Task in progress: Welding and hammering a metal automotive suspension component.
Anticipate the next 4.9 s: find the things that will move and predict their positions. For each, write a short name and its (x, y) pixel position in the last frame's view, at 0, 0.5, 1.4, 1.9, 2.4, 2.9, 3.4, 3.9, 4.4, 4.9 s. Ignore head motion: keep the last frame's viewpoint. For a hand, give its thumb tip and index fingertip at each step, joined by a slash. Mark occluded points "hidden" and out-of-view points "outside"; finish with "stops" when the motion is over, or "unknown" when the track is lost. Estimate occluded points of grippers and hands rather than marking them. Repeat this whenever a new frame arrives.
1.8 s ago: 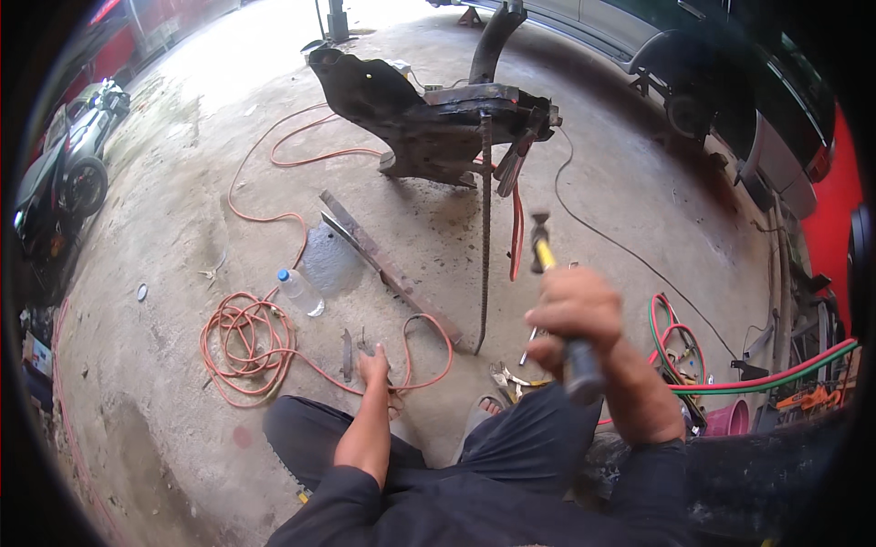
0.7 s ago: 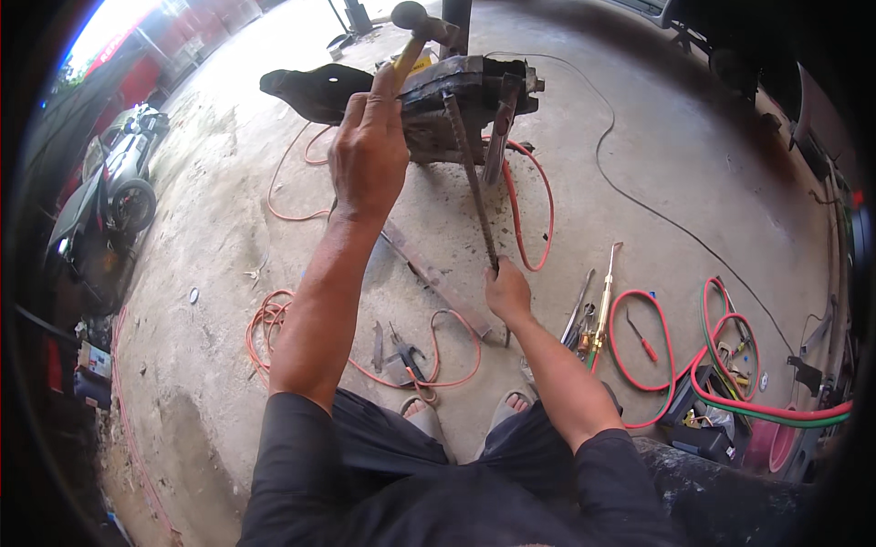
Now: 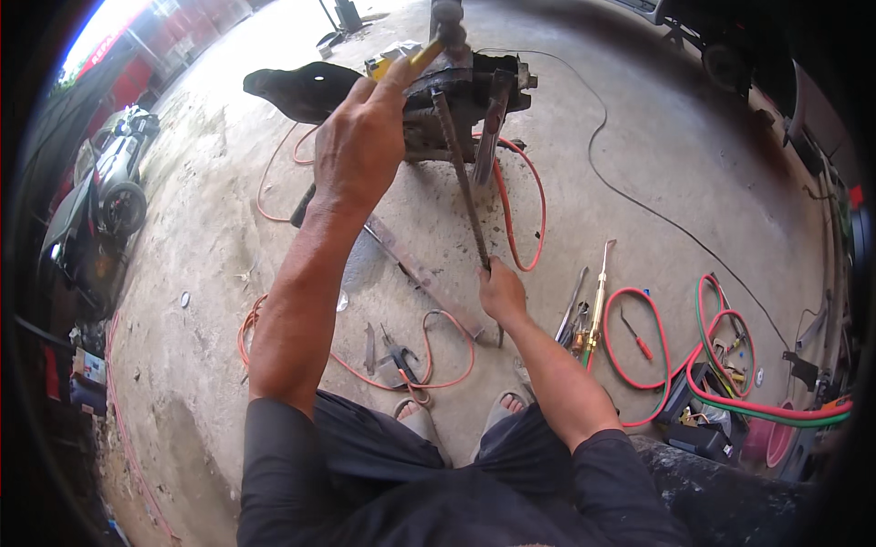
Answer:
yellow-handled ball-peen hammer: (408, 75) (412, 64) (401, 57) (354, 77) (333, 113) (351, 100) (351, 105) (271, 338) (339, 455) (341, 445)
left hand: (397, 95)/(401, 62) (398, 76)/(411, 45) (402, 89)/(402, 55) (347, 65)/(357, 35) (348, 122)/(331, 101) (363, 121)/(353, 97) (361, 122)/(352, 99) (299, 345)/(292, 329) (361, 452)/(351, 447) (343, 492)/(335, 489)
right hand: (480, 267)/(488, 263) (482, 268)/(490, 265) (486, 267)/(493, 263) (488, 266)/(495, 265) (492, 266)/(504, 256) (499, 279)/(515, 260) (569, 335)/(583, 310) (621, 352)/(612, 353) (625, 369)/(617, 364) (593, 386)/(607, 367)

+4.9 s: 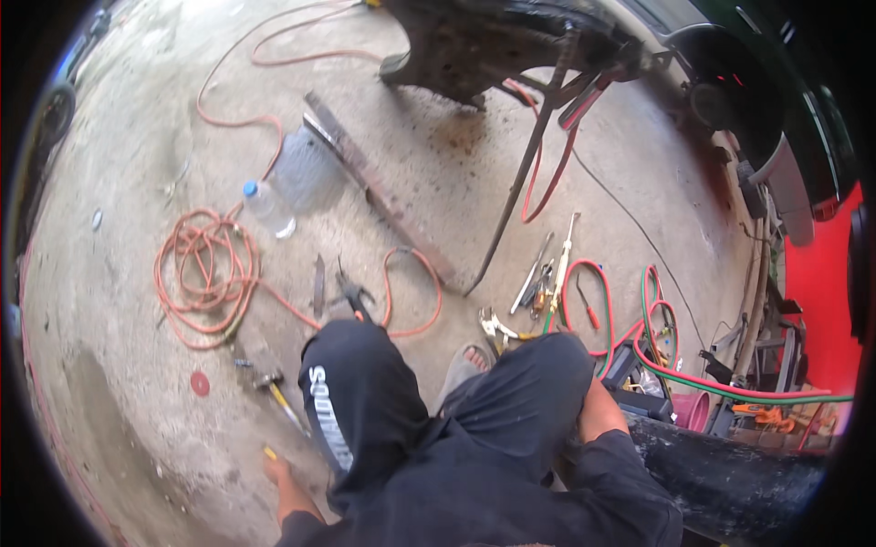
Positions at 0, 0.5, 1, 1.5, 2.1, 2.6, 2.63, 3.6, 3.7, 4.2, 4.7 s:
brass gas torch with hoses: (563, 268) (563, 268) (570, 262) (686, 269) (508, 177) hidden hidden hidden hidden hidden (550, 195)
yellow lighter: (270, 454) (256, 440) (249, 384) (236, 257) (298, 36) hidden hidden hidden hidden hidden (479, 172)
left hand: (271, 454)/(261, 451) (265, 447)/(257, 449) (261, 386)/(232, 376) (253, 236)/(240, 203) (298, 101)/(327, 99) outside outside unknown
right hand: (538, 347)/(551, 330) (535, 328)/(544, 300) (546, 301)/(555, 285) (638, 347)/(651, 335) (639, 405)/(627, 357) unknown

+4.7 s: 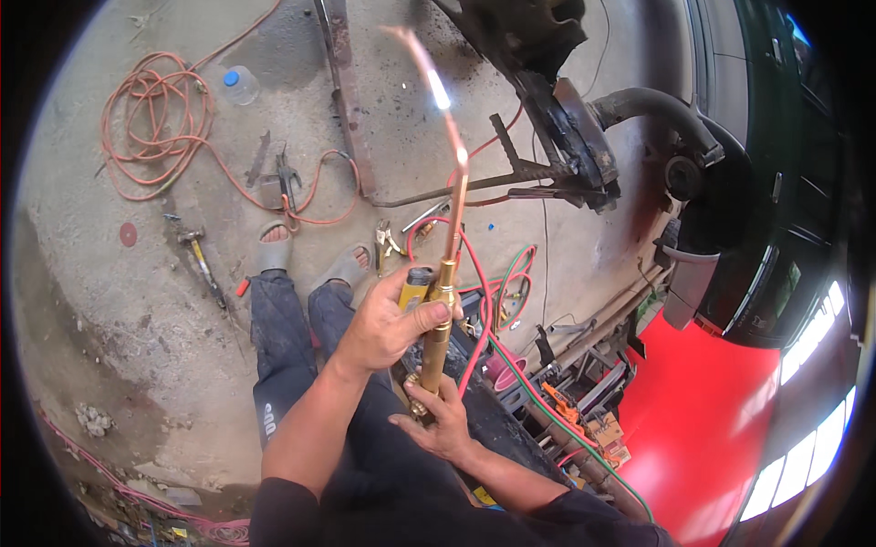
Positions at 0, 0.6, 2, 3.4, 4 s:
brass gas torch with hoses: (443, 294) (480, 212) (483, 198) (485, 238) (560, 241)
yellow lighter: (413, 291) (458, 211) (460, 201) (483, 234) (548, 222)
left hand: (442, 300)/(445, 285) (477, 226)/(465, 194) (475, 211)/(467, 182) (518, 241)/(492, 233) (578, 226)/(552, 232)
right hand: (395, 415)/(402, 384) (380, 317)/(392, 301) (385, 303)/(398, 290) (421, 372)/(438, 341) (523, 378)/(533, 334)

